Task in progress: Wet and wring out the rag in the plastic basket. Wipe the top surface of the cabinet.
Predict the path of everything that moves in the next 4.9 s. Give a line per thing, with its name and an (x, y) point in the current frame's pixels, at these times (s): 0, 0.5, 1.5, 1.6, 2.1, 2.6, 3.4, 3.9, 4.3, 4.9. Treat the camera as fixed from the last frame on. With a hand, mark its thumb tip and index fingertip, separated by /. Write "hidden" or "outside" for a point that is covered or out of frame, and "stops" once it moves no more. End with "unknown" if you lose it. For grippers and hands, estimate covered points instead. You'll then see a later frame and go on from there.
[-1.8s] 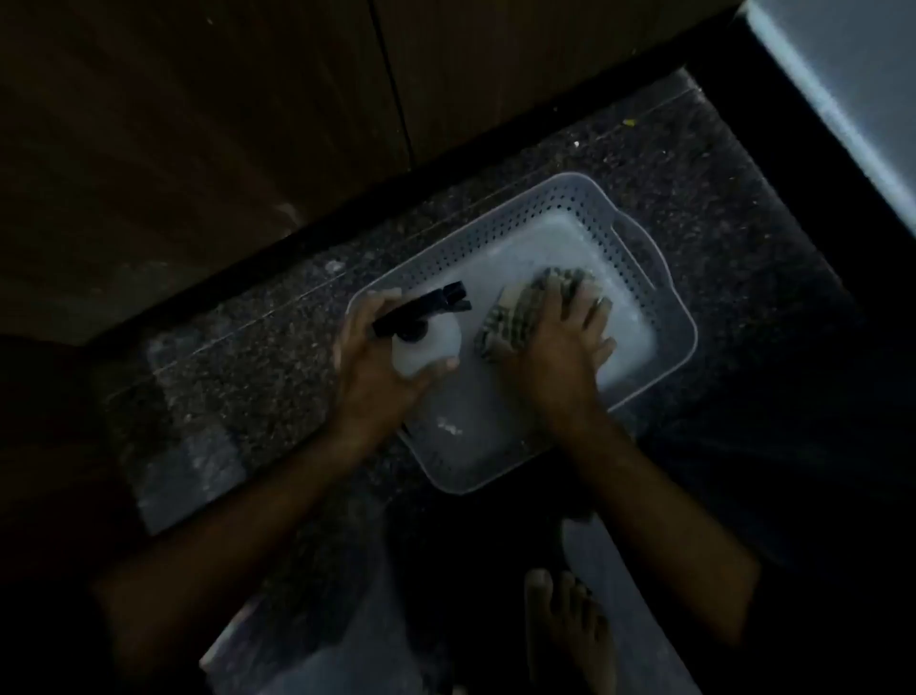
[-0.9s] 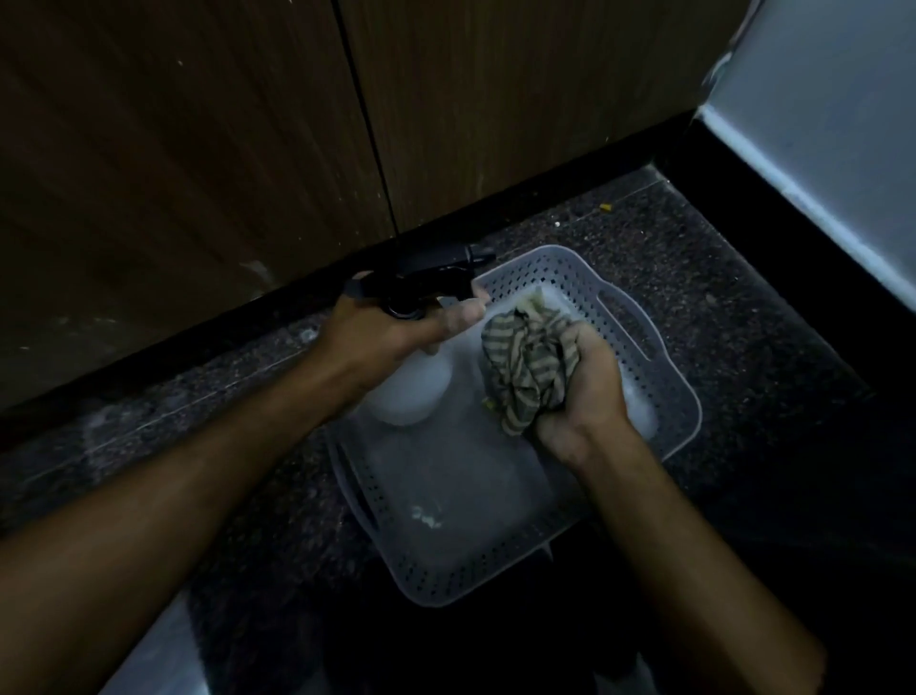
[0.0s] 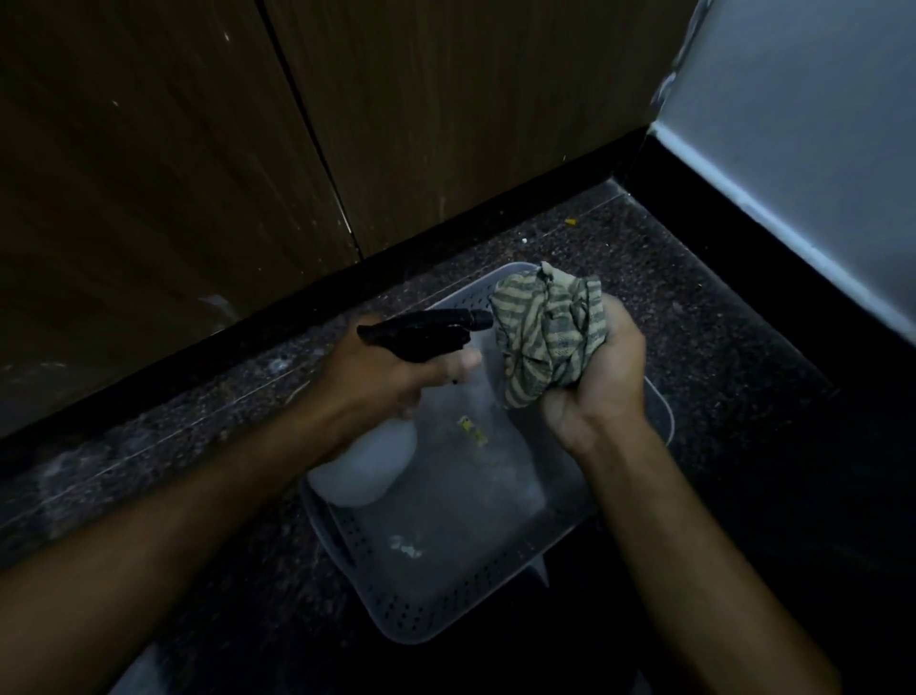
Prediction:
white spray bottle with black trigger: (384, 416) (362, 402) (351, 398) (358, 396) (364, 400) (356, 409) (375, 400) (395, 406) stops
green checked rag: (547, 332) (546, 340) (540, 340) (539, 338) (526, 341) (550, 327) (533, 326) (516, 291) (688, 171) hidden
left hand: (476, 355)/(469, 346) (445, 344)/(424, 363) (427, 326)/(395, 323) (434, 326)/(413, 335) (450, 331)/(426, 351) (447, 344)/(420, 358) (429, 333)/(420, 343) (340, 410)/(362, 304) (483, 90)/(528, 87) unknown
right hand: (574, 292)/(530, 283) (571, 300)/(530, 291) (568, 298)/(529, 288) (565, 296)/(526, 287) (548, 300)/(507, 293) (577, 287)/(536, 280) (559, 287)/(518, 280) (533, 258)/(496, 257) (812, 60)/(685, 95) unknown

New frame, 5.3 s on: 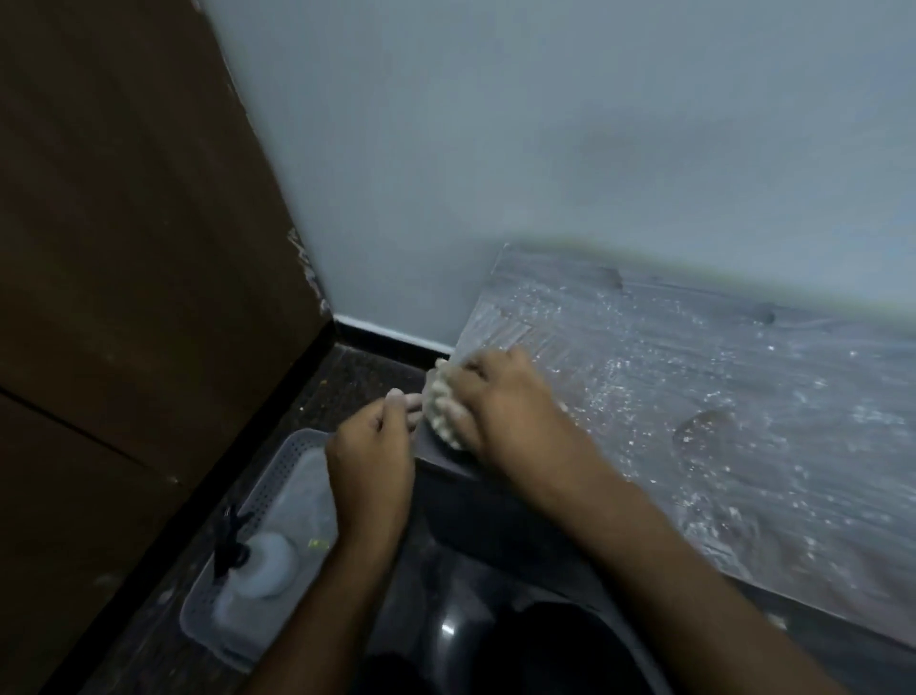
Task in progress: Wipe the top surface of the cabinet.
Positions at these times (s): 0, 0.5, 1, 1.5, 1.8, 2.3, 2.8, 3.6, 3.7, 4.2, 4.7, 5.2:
green checked rag: (461, 404) (479, 413) (465, 422) (469, 408) (477, 419) (488, 392) (512, 440) (546, 444) (553, 463) (663, 478) (696, 448) (692, 433)
left hand: (393, 392)/(426, 402) (408, 409)/(424, 435) (386, 382)/(417, 398) (398, 361)/(422, 360) (400, 353)/(437, 364) (416, 390)/(431, 374) (437, 410)/(443, 381) (488, 426)/(506, 408) (492, 428)/(511, 410) (592, 470)/(601, 451) (617, 461)/(625, 444) (611, 450)/(620, 437)
right hand: (441, 401)/(447, 385) (448, 418)/(453, 387) (429, 432)/(428, 391) (422, 412)/(417, 378) (438, 425)/(430, 379) (458, 389)/(460, 360) (479, 465)/(472, 413) (521, 465)/(537, 422) (548, 508)/(544, 445) (668, 518)/(669, 447) (688, 469)/(696, 410) (681, 444)/(687, 391)

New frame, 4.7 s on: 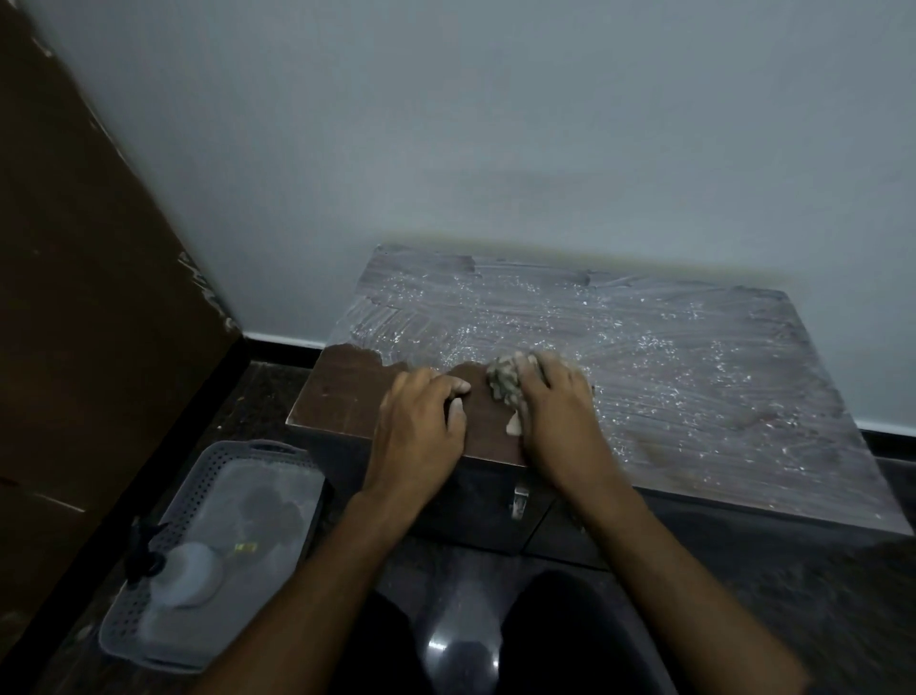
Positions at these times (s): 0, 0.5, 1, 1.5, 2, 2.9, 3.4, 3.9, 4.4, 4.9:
green checked rag: (525, 384) (521, 374) (537, 377) (525, 367) (537, 377) (616, 418) (623, 417) (624, 415) (693, 449) (757, 439)
left hand: (457, 400)/(463, 387) (452, 393)/(460, 383) (473, 401)/(482, 391) (467, 393)/(475, 385) (479, 386)/(486, 382) (563, 402)/(569, 393) (578, 395)/(583, 384) (578, 393)/(582, 391) (638, 406)/(644, 400) (678, 413)/(686, 401)
right hand: (521, 401)/(523, 356) (513, 383)/(515, 342) (528, 393)/(533, 355) (513, 380)/(514, 341) (527, 400)/(529, 359) (600, 444)/(603, 388) (606, 439)/(612, 386) (605, 446)/(613, 383) (694, 477)/(692, 420) (753, 464)/(750, 413)

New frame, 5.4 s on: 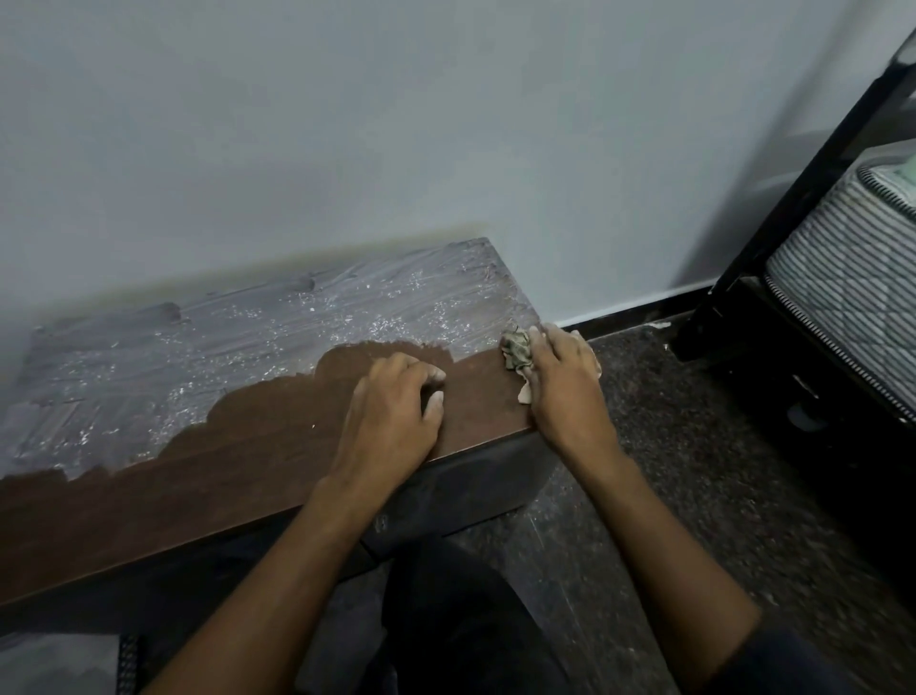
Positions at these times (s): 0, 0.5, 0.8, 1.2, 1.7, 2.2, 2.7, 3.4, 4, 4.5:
green checked rag: (538, 357) (535, 338) (535, 371) (488, 398) (299, 436) (179, 476) (0, 524) outside (394, 401) (400, 400)
left hand: (440, 392)/(442, 376) (442, 386)/(444, 371) (445, 388)/(447, 370) (418, 396)/(418, 377) (213, 457)/(219, 436) (26, 533)/(39, 506) outside outside (202, 475)/(210, 453) (282, 447)/(293, 431)
right hand: (540, 373)/(541, 328) (536, 351)/(539, 313) (533, 394)/(536, 343) (482, 434)/(471, 386) (278, 479)/(271, 430) (195, 522)/(150, 476) outside outside (387, 438)/(369, 398) (412, 438)/(385, 390)

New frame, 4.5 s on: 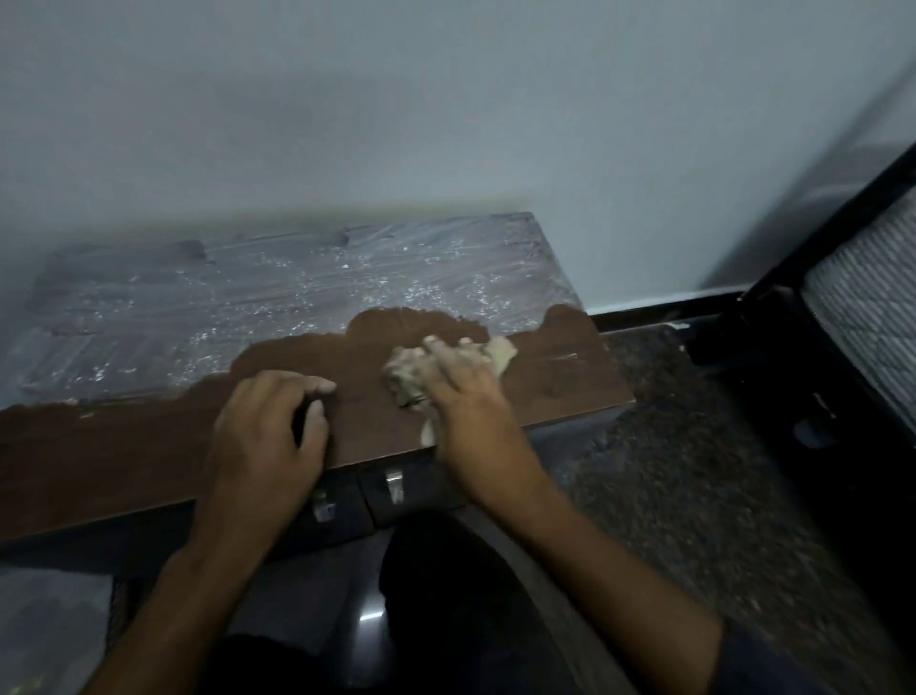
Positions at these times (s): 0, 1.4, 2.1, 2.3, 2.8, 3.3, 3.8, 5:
green checked rag: (437, 373) (535, 369) (549, 317) (553, 338) (523, 302) (503, 333) (453, 300) (445, 290)
left hand: (315, 408)/(326, 392) (469, 379)/(474, 366) (501, 326)/(497, 310) (523, 317)/(515, 299) (494, 301)/(489, 282) (459, 303)/(464, 289) (413, 318)/(415, 301) (397, 313)/(398, 302)
right hand: (444, 413)/(422, 360) (527, 395)/(527, 349) (551, 344)/(553, 301) (555, 360)/(554, 321) (517, 322)/(509, 281) (486, 360)/(471, 326) (449, 324)/(437, 282) (429, 311)/(430, 273)

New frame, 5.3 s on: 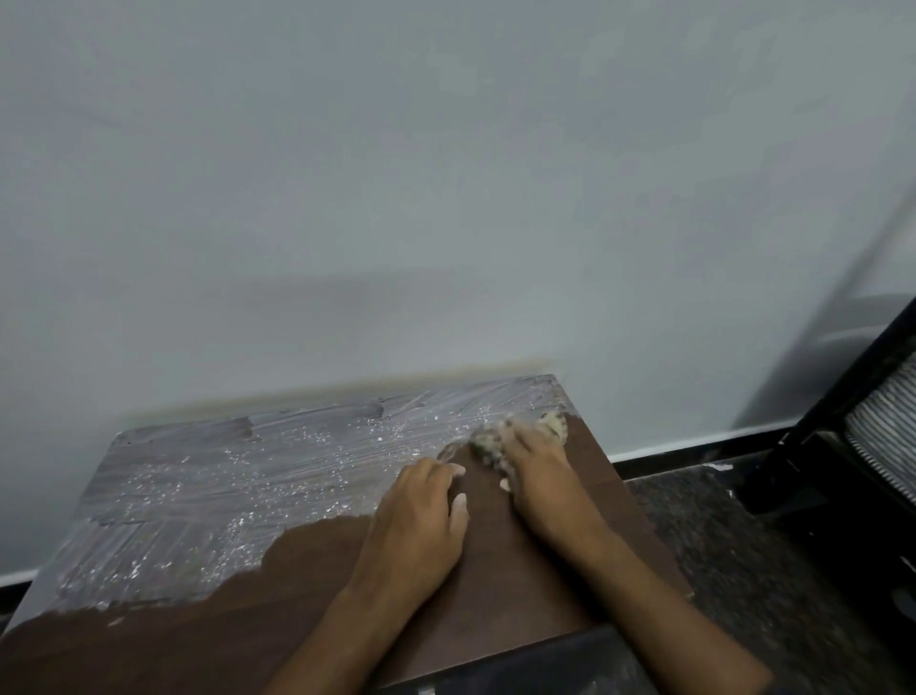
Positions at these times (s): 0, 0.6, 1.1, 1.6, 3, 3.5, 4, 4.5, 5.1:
green checked rag: (515, 440) (545, 398) (527, 394) (524, 402) (474, 409) (456, 456) (438, 486) (448, 436) (453, 417)
left hand: (464, 496)/(462, 472) (515, 459)/(514, 430) (527, 456)/(519, 436) (526, 454)/(520, 434) (493, 488)/(490, 464) (428, 514)/(418, 489) (388, 542)/(386, 512) (374, 537)/(379, 533) (372, 544)/(376, 536)
right hand: (508, 468)/(500, 423) (547, 407)/(551, 376) (530, 413)/(523, 382) (532, 417)/(518, 388) (476, 427)/(466, 402) (462, 472)/(445, 441) (444, 508)/(419, 471) (449, 449)/(436, 422) (447, 436)/(442, 418)

